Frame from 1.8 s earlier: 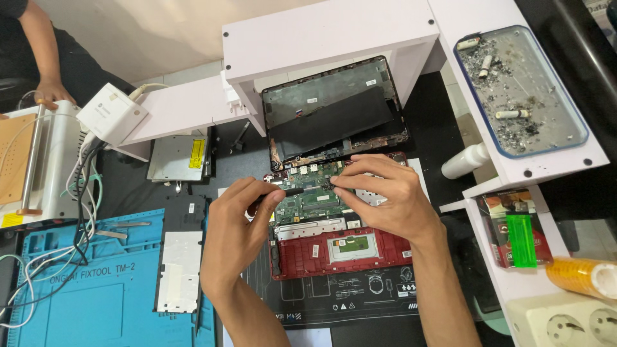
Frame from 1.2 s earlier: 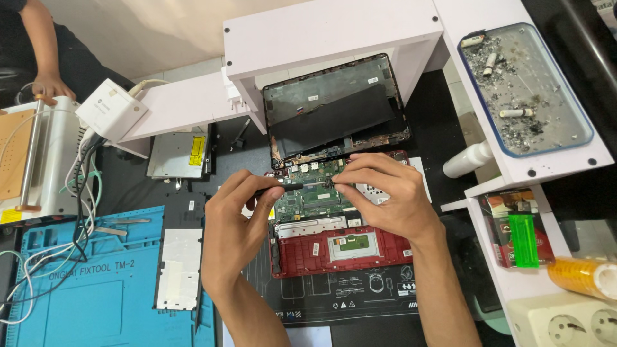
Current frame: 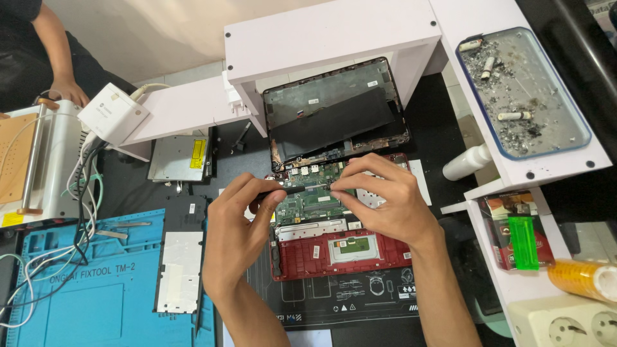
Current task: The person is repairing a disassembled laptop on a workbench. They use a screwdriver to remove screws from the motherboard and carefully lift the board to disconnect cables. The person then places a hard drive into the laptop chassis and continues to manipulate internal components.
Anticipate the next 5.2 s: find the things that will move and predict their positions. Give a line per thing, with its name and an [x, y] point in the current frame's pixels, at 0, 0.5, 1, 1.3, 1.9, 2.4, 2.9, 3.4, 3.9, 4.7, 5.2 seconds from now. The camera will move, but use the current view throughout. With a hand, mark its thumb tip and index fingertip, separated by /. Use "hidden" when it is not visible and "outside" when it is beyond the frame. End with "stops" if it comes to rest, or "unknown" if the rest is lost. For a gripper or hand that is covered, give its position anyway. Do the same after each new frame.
black screwdriver with blue cap: [292, 190] [289, 189] [257, 194] [259, 192] [261, 191] [262, 192] [258, 204] hidden hidden hidden hidden
laptop hinge with thin metal arm: [333, 187] [332, 185] [321, 179] [323, 178] [324, 177] [326, 176] [323, 185] hidden hidden hidden hidden
left hand: [285, 191]/[278, 185] [281, 191]/[275, 185] [254, 194]/[247, 191] [255, 193]/[249, 189] [255, 190]/[249, 188] [255, 189]/[252, 191] [255, 206]/[247, 202] [289, 236]/[278, 244] [300, 232]/[287, 240] [327, 254]/[320, 240] [325, 250]/[321, 241]
right hand: [337, 195]/[335, 186] [337, 193]/[336, 186] [357, 174]/[356, 167] [358, 173]/[358, 166] [358, 172]/[360, 164] [359, 169]/[364, 163] [353, 183]/[352, 169] [342, 238]/[321, 174] [337, 242]/[309, 178] stops

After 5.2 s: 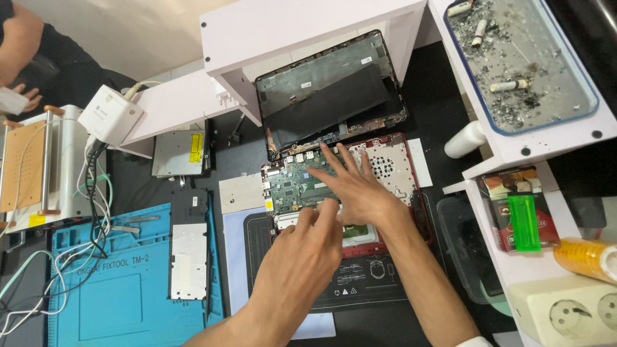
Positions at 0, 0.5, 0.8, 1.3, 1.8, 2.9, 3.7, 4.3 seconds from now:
left hand: [319, 242]/[314, 232] [328, 241]/[316, 233] [322, 244]/[313, 236] [315, 237]/[308, 227] [323, 241]/[318, 232] [315, 239]/[309, 232] [285, 232]/[294, 219] [253, 195]/[249, 195]
right hand: [337, 229]/[308, 168] [334, 224]/[312, 168] [339, 230]/[313, 169] [340, 229]/[310, 168] [329, 224]/[307, 168] [334, 233]/[312, 172] [339, 232]/[311, 168] [341, 170]/[340, 162]

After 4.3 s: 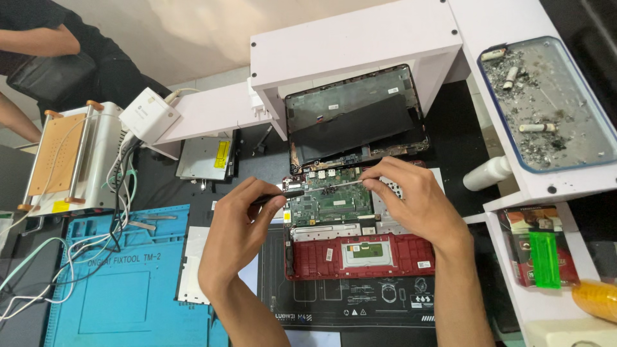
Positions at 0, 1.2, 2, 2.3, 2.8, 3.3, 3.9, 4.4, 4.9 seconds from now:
black screwdriver with blue cap: [286, 195] [302, 195] [305, 202] [304, 202] [304, 203] [298, 208] [302, 210] [299, 207] [299, 202]
laptop hinge with thin metal arm: [339, 186] [340, 193] [344, 195] [344, 196] [344, 195] [342, 194] [339, 199] [335, 196] [351, 187]
left hand: [282, 196]/[277, 197] [294, 191]/[287, 200] [294, 198]/[288, 208] [293, 198]/[289, 209] [293, 199]/[289, 207] [287, 199]/[283, 221] [298, 206]/[289, 217] [302, 205]/[290, 213] [294, 201]/[286, 204]
right hand: [365, 184]/[364, 176] [343, 204]/[340, 189] [340, 210]/[342, 190] [340, 211]/[342, 192] [343, 207]/[342, 188] [342, 207]/[341, 190] [338, 207]/[336, 191] [338, 205]/[336, 195] [346, 191]/[349, 182]

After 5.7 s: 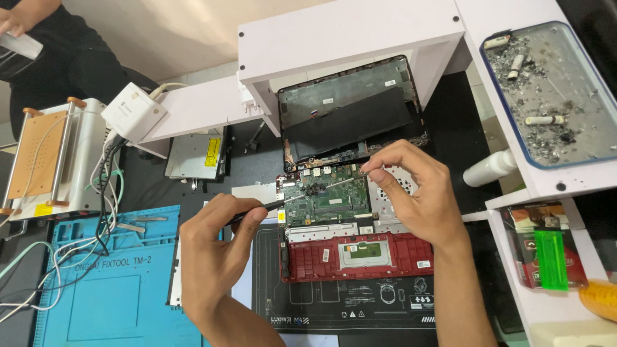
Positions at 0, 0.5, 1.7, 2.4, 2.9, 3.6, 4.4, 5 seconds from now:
black screwdriver with blue cap: [267, 206] [267, 205] [312, 241] [335, 236] [345, 235] [344, 237] [355, 230] [350, 230]
left hand: [265, 207]/[257, 205] [265, 207]/[257, 205] [315, 243]/[309, 238] [359, 241]/[348, 237] [367, 245]/[358, 239] [362, 247]/[358, 238] [354, 238]/[364, 225] [345, 246]/[359, 228]
right hand: [371, 171]/[370, 168] [369, 172]/[370, 170] [372, 219]/[370, 197] [380, 222]/[369, 200] [379, 220]/[369, 199] [374, 213]/[368, 194] [363, 240]/[356, 217] [352, 247]/[353, 221]

